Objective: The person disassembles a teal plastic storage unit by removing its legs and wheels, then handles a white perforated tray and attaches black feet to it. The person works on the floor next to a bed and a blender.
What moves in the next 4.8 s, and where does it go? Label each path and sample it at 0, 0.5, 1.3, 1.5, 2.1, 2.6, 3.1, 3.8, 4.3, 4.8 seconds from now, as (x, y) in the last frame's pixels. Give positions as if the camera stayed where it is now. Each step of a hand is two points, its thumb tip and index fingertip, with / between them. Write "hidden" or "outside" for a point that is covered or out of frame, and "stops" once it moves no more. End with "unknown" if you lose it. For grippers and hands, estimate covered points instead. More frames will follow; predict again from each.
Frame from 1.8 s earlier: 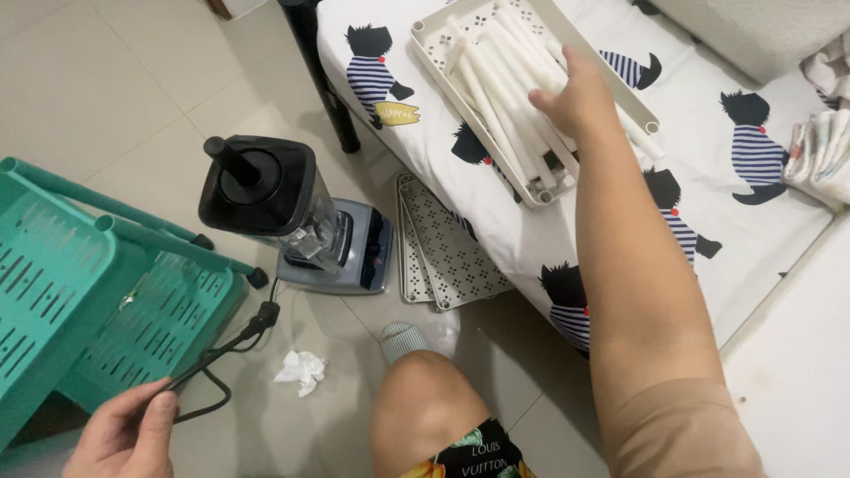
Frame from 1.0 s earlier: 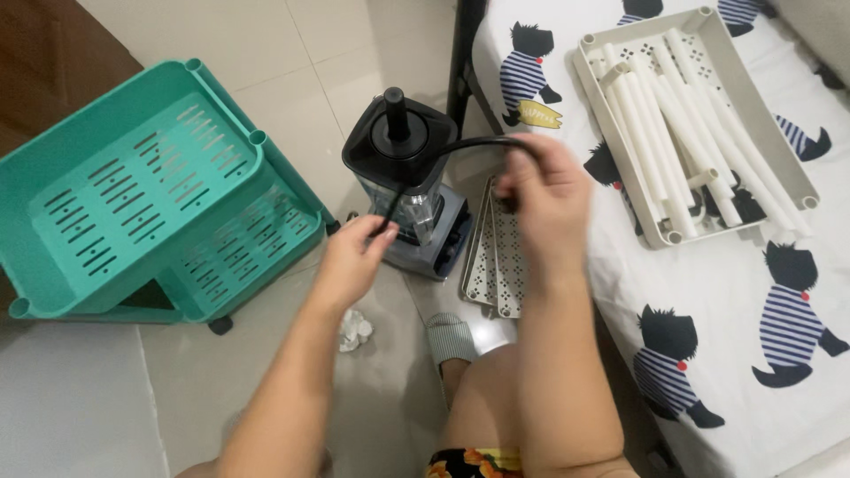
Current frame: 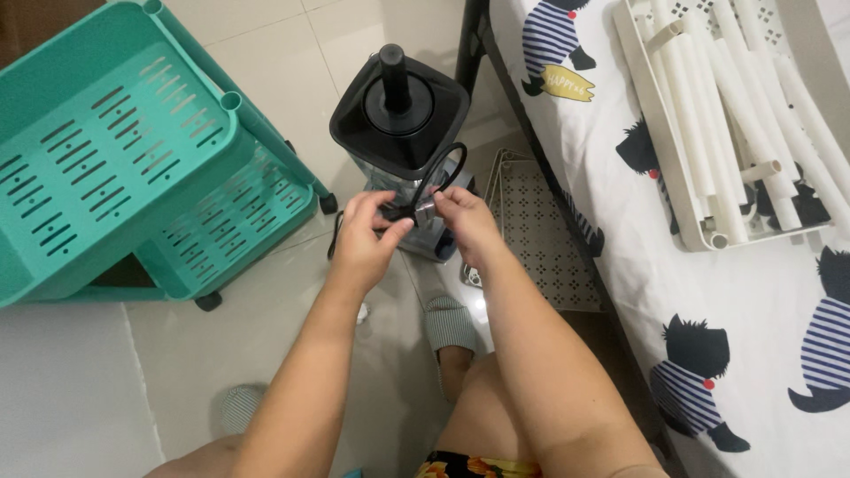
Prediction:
black power cord with plug: (432, 179) (423, 187) (418, 196) (395, 223) (347, 199) (344, 215) (359, 264) (419, 332) (463, 250) (452, 251)
left hand: (409, 221)/(394, 194) (409, 239)/(392, 203) (390, 236)/(382, 221) (385, 241)/(370, 212) (297, 257)/(281, 261) (261, 286)/(246, 291) (254, 390)/(245, 398) outside/(351, 472) (392, 207)/(383, 196) (418, 222)/(422, 185)
right hand: (438, 195)/(434, 201) (425, 224)/(432, 184) (388, 225)/(389, 240) (422, 207)/(412, 216) (430, 220)/(453, 191) (444, 221)/(444, 229) (464, 241)/(458, 214) (377, 318)/(378, 298) (537, 207)/(524, 214) (469, 200)/(467, 193)

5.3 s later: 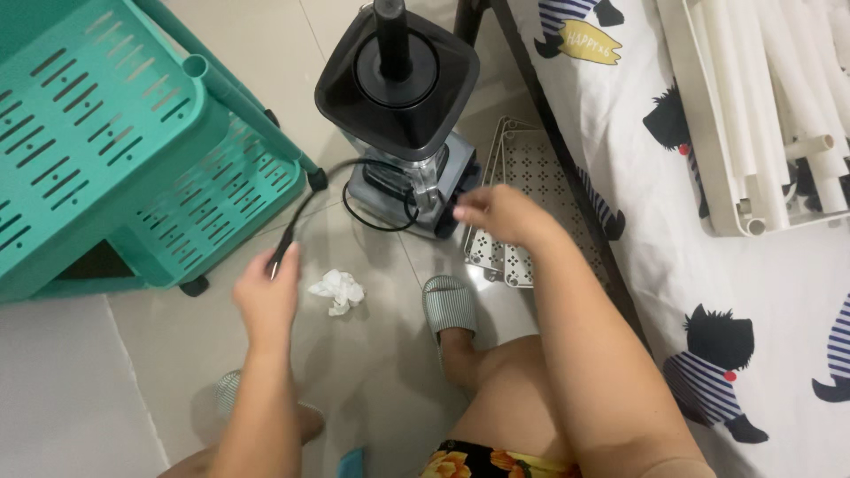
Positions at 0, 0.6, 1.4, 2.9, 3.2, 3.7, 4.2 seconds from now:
black power cord with plug: (348, 170) (400, 243) (443, 203) (432, 216) (424, 217) (356, 76) (356, 76)
left hand: (293, 250)/(284, 254) (475, 336)/(459, 330) (434, 218)/(427, 212) (425, 205)/(411, 178) (406, 201)/(402, 192) (372, 234)/(370, 228) (404, 260)/(395, 255)
right hand: (455, 216)/(462, 200) (469, 313)/(432, 301) (487, 160)/(504, 147) (474, 191)/(446, 170) (467, 192)/(444, 171) (503, 176)/(504, 156) (468, 190)/(486, 167)

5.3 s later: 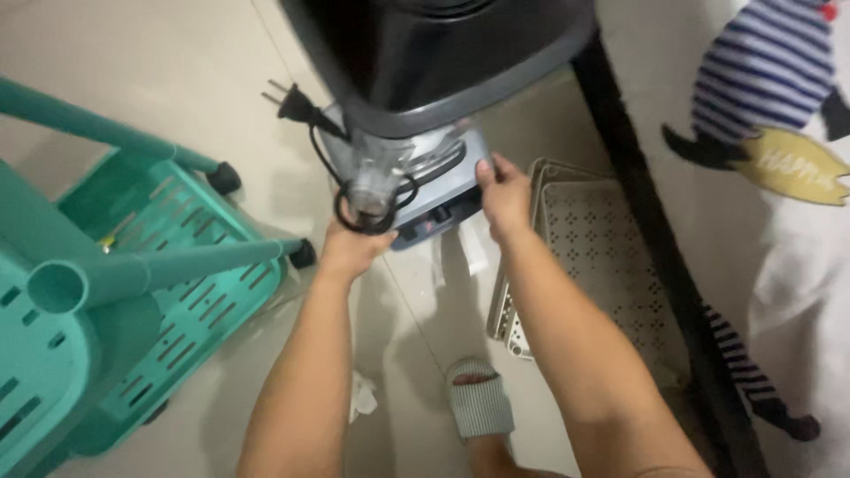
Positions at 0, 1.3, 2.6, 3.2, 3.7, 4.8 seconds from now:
blender with black lid: (414, 113) outside stops
teal slotted top tray: (46, 332) (46, 332) (46, 332) outside (172, 412) outside
teal wheeled cart base with legs: (166, 292) (166, 292) (166, 292) (211, 369) (304, 420) outside
small white tissue scrap: hidden (372, 227) hidden (137, 463) stops
left hand: (393, 235)/(361, 189) (431, 269)/(406, 227) (244, 460)/(235, 447) outside outside outside
right hand: (478, 165)/(489, 155) (490, 282)/(481, 265) (308, 329)/(284, 267) (272, 329)/(250, 315) (483, 471)/(506, 389) outside

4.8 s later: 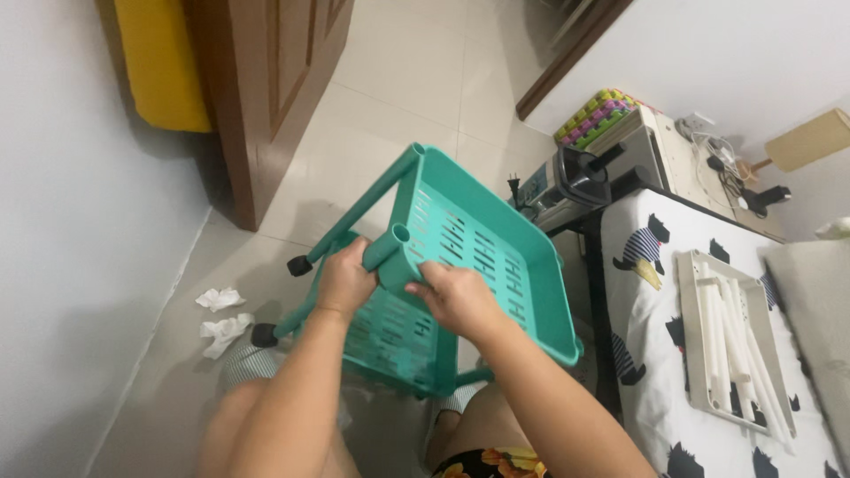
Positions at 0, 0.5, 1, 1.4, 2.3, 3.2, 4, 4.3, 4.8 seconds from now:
teal slotted top tray: (485, 259) (488, 256) (481, 259) (481, 261) (437, 258) (417, 200) (374, 195) (426, 206) (433, 194)
teal wheeled cart base with legs: (385, 332) (396, 331) (389, 333) (396, 336) (388, 327) (365, 270) (343, 271) (370, 265) (388, 248)
left hand: (382, 260)/(372, 254) (387, 279)/(373, 249) (381, 283)/(379, 270) (376, 273)/(371, 249) (323, 260)/(309, 242) (436, 327)/(432, 299) (424, 321)/(419, 302) (430, 320)/(421, 305) (429, 311)/(423, 300)
right hand: (410, 290)/(432, 284) (422, 279)/(436, 272) (406, 292)/(421, 290) (399, 287)/(414, 286) (529, 301)/(531, 262) (427, 315)/(454, 285) (402, 306)/(427, 306) (403, 294)/(427, 304) (422, 293)/(442, 285)

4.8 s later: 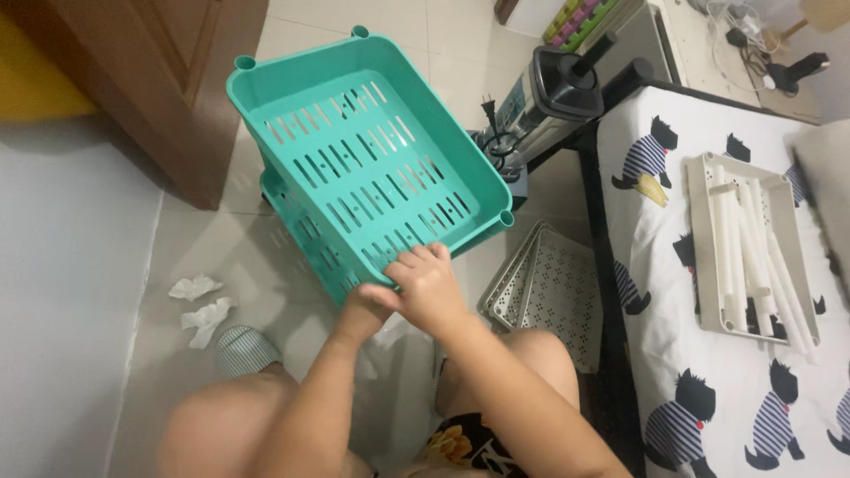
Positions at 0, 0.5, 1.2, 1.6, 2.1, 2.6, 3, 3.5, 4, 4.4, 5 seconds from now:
teal slotted top tray: (369, 162) (353, 136) (320, 147) (351, 159) (356, 164) (332, 164) (349, 208) (347, 208) (339, 176) (351, 165) (344, 165)
teal wheeled cart base with legs: (312, 250) (371, 253) (308, 274) (297, 279) (309, 283) (402, 235) stops
left hand: (402, 292)/(396, 279) (346, 277)/(321, 270) (395, 277)/(382, 267) (394, 297)/(393, 290) (405, 311)/(387, 285) (327, 269)/(313, 252) (247, 256)/(220, 247) (315, 190)/(323, 170) (331, 241)/(331, 236) (339, 301)/(341, 296) (332, 253)/(326, 241)
right hand: (373, 289)/(396, 275) (452, 246)/(469, 212) (374, 281)/(392, 255) (380, 289)/(392, 283) (392, 283)/(406, 273) (372, 304)/(375, 275) (401, 280)/(415, 240) (393, 298)/(406, 263) (374, 269)/(394, 253) (410, 258)/(418, 228) (445, 240)/(469, 226)

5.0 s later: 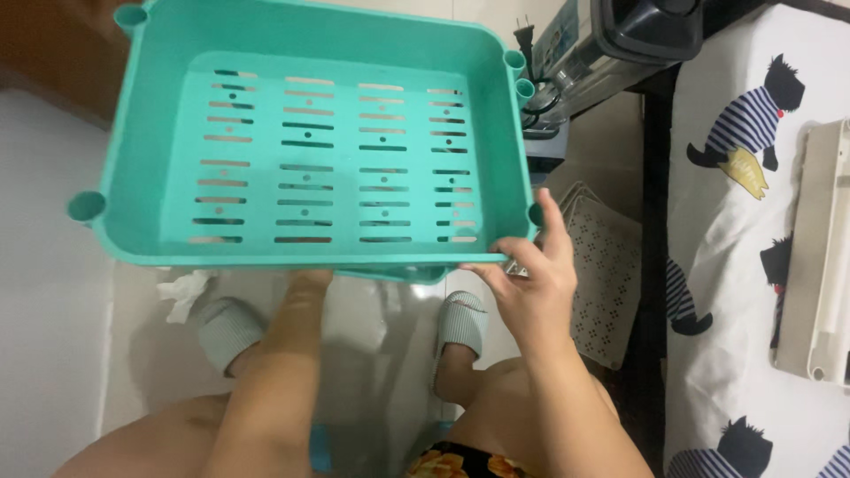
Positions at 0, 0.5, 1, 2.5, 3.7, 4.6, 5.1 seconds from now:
teal slotted top tray: (319, 143) (317, 132) (334, 128) (353, 145) (495, 195) (478, 190) (251, 163)
teal wheeled cart base with legs: (392, 274) (392, 274) (392, 274) (298, 315) (258, 322) (266, 293) (262, 332)
left hand: (331, 226)/(325, 209) (357, 211)/(352, 197) (216, 257)/(207, 251) (457, 285)/(446, 276) (426, 316)/(402, 303) (410, 331)/(391, 317) (404, 335)/(396, 297)
right hand: (460, 261)/(497, 244) (465, 255)/(503, 243) (461, 237)/(493, 225) (457, 306)/(517, 242) (463, 291)/(479, 291) (431, 333)/(445, 321) (410, 388)/(424, 354)

